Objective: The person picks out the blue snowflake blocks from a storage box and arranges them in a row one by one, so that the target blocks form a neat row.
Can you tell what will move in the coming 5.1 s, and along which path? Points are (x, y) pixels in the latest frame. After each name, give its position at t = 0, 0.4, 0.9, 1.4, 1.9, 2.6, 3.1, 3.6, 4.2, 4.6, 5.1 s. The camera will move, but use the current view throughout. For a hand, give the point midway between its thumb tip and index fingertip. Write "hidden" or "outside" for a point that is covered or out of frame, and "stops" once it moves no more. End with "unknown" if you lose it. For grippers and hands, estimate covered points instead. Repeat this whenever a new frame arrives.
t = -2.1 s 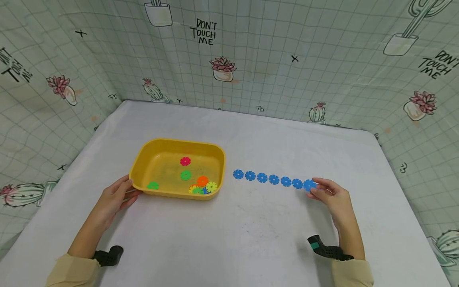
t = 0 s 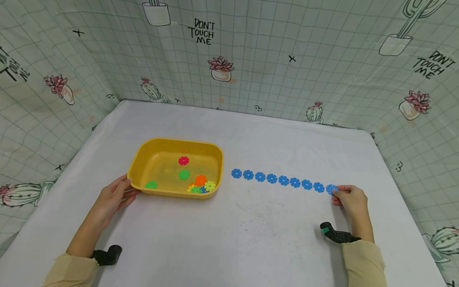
right hand: (334, 190) (334, 190) (334, 189) (331, 186) (277, 172) (211, 172) (199, 176) (199, 176) (193, 184) (192, 186) (190, 188)

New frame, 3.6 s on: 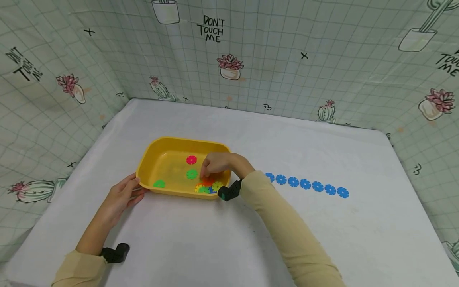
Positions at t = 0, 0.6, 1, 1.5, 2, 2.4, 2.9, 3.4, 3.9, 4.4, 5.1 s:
blue snowflake block: (212, 191) (209, 191) (208, 192) (206, 192) (199, 190) (196, 187) (190, 181) (198, 174) (231, 169) (271, 171) (322, 184)
right hand: (206, 176) (201, 184) (200, 186) (197, 188) (198, 189) (197, 186) (196, 179) (204, 173) (236, 169) (275, 170) (325, 185)

